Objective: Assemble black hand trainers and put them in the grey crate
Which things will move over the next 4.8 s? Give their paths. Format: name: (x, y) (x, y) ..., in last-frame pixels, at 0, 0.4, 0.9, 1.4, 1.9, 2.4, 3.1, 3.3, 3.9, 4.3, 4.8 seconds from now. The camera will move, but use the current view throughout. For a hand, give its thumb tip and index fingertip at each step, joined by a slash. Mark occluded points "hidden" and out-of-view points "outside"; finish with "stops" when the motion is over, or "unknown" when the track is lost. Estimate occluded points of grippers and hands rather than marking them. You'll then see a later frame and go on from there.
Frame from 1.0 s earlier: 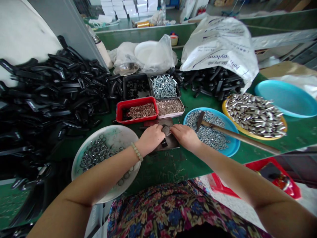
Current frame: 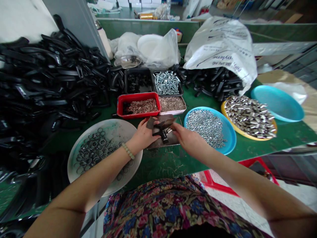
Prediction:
wooden-handled hammer: (175, 131) (231, 140) (208, 114) (208, 114) (208, 114) (208, 114) (208, 114) (208, 114) (208, 114) (208, 114) (211, 134)
small copper rivet cap: hidden hidden hidden hidden hidden (173, 102) (167, 122) (166, 122) (166, 122) (166, 123) hidden
left hand: (159, 135)/(160, 122) (164, 133)/(167, 128) (167, 106)/(163, 107) (170, 98)/(169, 99) (159, 124)/(160, 124) (161, 128)/(161, 127) (162, 131)/(161, 130) (161, 132)/(160, 132) (162, 136)/(162, 133) stops
right hand: (178, 132)/(174, 127) (209, 125)/(208, 118) (173, 102)/(173, 103) (176, 101)/(174, 100) (176, 105)/(172, 105) (173, 103)/(172, 103) (169, 120)/(169, 122) (168, 122)/(167, 123) (169, 121)/(168, 122) (169, 124)/(166, 124) (205, 131)/(203, 123)

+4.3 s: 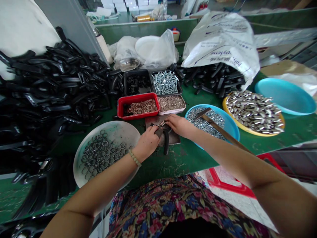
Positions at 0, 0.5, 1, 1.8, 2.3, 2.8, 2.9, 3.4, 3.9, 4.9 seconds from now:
wooden-handled hammer: (225, 135) (210, 130) (190, 123) (191, 134) (206, 136) (196, 136) (196, 136) (194, 137) (181, 137) (217, 138)
left hand: (161, 136)/(162, 132) (160, 137)/(161, 132) (159, 137)/(162, 132) (167, 102)/(166, 103) (172, 100)/(172, 103) (165, 127)/(163, 127) (165, 128)/(162, 129) (164, 131)/(163, 130) (154, 146)/(157, 137) (131, 104)/(133, 105)
right hand: (167, 122)/(165, 122) (204, 128)/(202, 120) (183, 127)/(179, 114) (187, 134)/(183, 120) (202, 133)/(199, 124) (193, 135)/(191, 125) (193, 135)/(191, 125) (191, 137)/(189, 128) (183, 143)/(179, 128) (166, 135)/(170, 135)

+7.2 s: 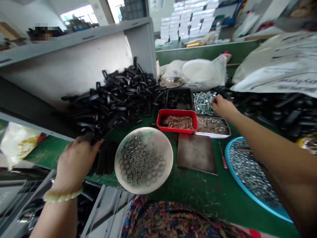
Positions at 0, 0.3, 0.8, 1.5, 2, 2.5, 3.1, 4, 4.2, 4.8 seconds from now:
silver bolt: (213, 103) (210, 117) (220, 139) (202, 166) (184, 167) (200, 167) (200, 174) (283, 189) (280, 191) (221, 173)
small black adjustment knob: hidden hidden (193, 107) (197, 161) (192, 172) (201, 177) (205, 186) (291, 196) (288, 198) (228, 186)
small silver nut: hidden hidden hidden hidden hidden hidden hidden hidden (254, 157) (219, 169)
metal ring: hidden hidden hidden hidden hidden (159, 160) (192, 162) hidden hidden hidden
left hand: (113, 131)/(107, 127) (179, 105)/(179, 104) (197, 111)/(199, 111) (202, 168)/(202, 159) (183, 171)/(185, 167) (163, 159)/(162, 155) (194, 161)/(190, 159) (244, 160)/(244, 163) (251, 159)/(254, 161) (223, 172)/(224, 167)
right hand: (210, 104)/(214, 104) (210, 119)/(211, 118) (221, 145)/(221, 140) (204, 169)/(203, 158) (195, 174)/(192, 169) (205, 181)/(200, 174) (210, 193)/(202, 186) (299, 203)/(294, 190) (294, 203)/(289, 193) (235, 188)/(227, 181)

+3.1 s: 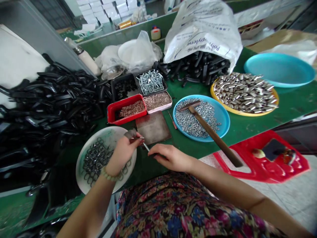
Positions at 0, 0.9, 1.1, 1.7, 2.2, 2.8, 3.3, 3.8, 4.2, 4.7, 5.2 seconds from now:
silver bolt: (146, 147) (199, 125) (196, 127) (159, 138) (153, 139) (146, 144) (145, 145) (150, 139) (152, 143) (153, 138) (149, 129)
small black adjustment knob: (152, 154) (202, 127) (200, 129) (164, 144) (161, 142) (151, 149) (151, 150) (157, 140) (161, 146) (160, 142) (155, 134)
small silver nut: hidden hidden (184, 112) (158, 135) (150, 136) (144, 142) (144, 143) (146, 137) (149, 142) (151, 137) (147, 128)
left hand: (142, 140)/(140, 139) (182, 117)/(183, 119) (183, 115)/(185, 115) (159, 136)/(161, 132) (140, 133)/(149, 123) (144, 139)/(146, 141) (145, 140)/(146, 145) (143, 139)/(144, 143) (140, 140)/(149, 134) (91, 131)/(101, 119) (48, 123)/(36, 116)
right hand: (156, 157)/(149, 155) (206, 128)/(203, 122) (203, 130)/(200, 125) (169, 143)/(163, 141) (160, 141)/(158, 139) (156, 149)/(149, 147) (156, 151)/(150, 149) (156, 144)/(157, 137) (158, 145)/(157, 142) (160, 141)/(159, 139) (157, 135)/(157, 131)

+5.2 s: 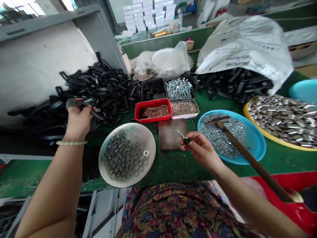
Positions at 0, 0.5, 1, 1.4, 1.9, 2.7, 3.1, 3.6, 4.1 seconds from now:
wooden-handled hammer: (241, 149) (241, 149) (241, 149) (241, 149) (241, 149) (241, 149) (241, 149) (241, 149) (236, 139)
black trainer handle with slot: (89, 106) (167, 139) (171, 145) (174, 146) (172, 144) (169, 136) (172, 135) stops
silver bolt: (181, 135) (186, 146) (183, 148) (184, 152) hidden hidden hidden hidden hidden
small black adjustment knob: (187, 141) (190, 152) (188, 152) (189, 155) (184, 150) hidden hidden hidden hidden
small silver nut: (179, 133) (185, 144) (182, 145) hidden hidden hidden hidden hidden hidden
copper rivet pin: hidden hidden hidden hidden hidden hidden (162, 106) (176, 130) hidden
left hand: (98, 108)/(91, 101) (176, 135)/(174, 131) (183, 141)/(178, 138) (185, 154)/(181, 146) (184, 151)/(179, 140) (173, 143)/(177, 135) (173, 142)/(174, 130) (174, 142)/(173, 133) (174, 142)/(173, 135)
right hand: (190, 143)/(189, 139) (196, 156)/(186, 150) (189, 153)/(184, 149) (190, 155)/(187, 153) (185, 151)/(183, 142) (160, 110)/(160, 109) (164, 107)/(163, 106) (178, 131)/(177, 132) (226, 133)/(228, 128)

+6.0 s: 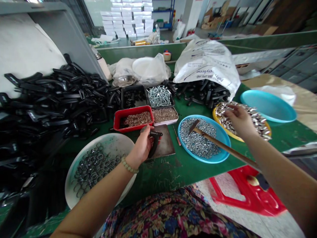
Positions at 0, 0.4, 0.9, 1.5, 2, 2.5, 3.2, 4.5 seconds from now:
black trainer handle with slot: (154, 140) (149, 139) (147, 140) (147, 135) (151, 150) (152, 153) (144, 163) (149, 146)
black hooked trainer handle: hidden hidden hidden hidden (199, 97) (174, 134) (175, 162) (150, 135)
shiny metal spring: (227, 111) (162, 133) (153, 137) (153, 135) (147, 131) (152, 135) (155, 144) (157, 143)
thin red-handled pin tool: (177, 137) (177, 137) (177, 137) (177, 137) (177, 137) hidden hidden (163, 129)
left hand: (150, 125)/(154, 129) (158, 141)/(151, 126) (156, 141)/(149, 125) (154, 137)/(151, 135) (149, 135)/(147, 142) (155, 138)/(151, 144) (155, 149)/(152, 150) (139, 117)/(140, 116)
right hand: (226, 112)/(224, 107) (163, 135)/(163, 132) (156, 136)/(158, 134) (195, 100)/(192, 95) (194, 103)/(195, 97) (178, 124)/(172, 125) (154, 139)/(162, 148) (159, 126)/(162, 128)

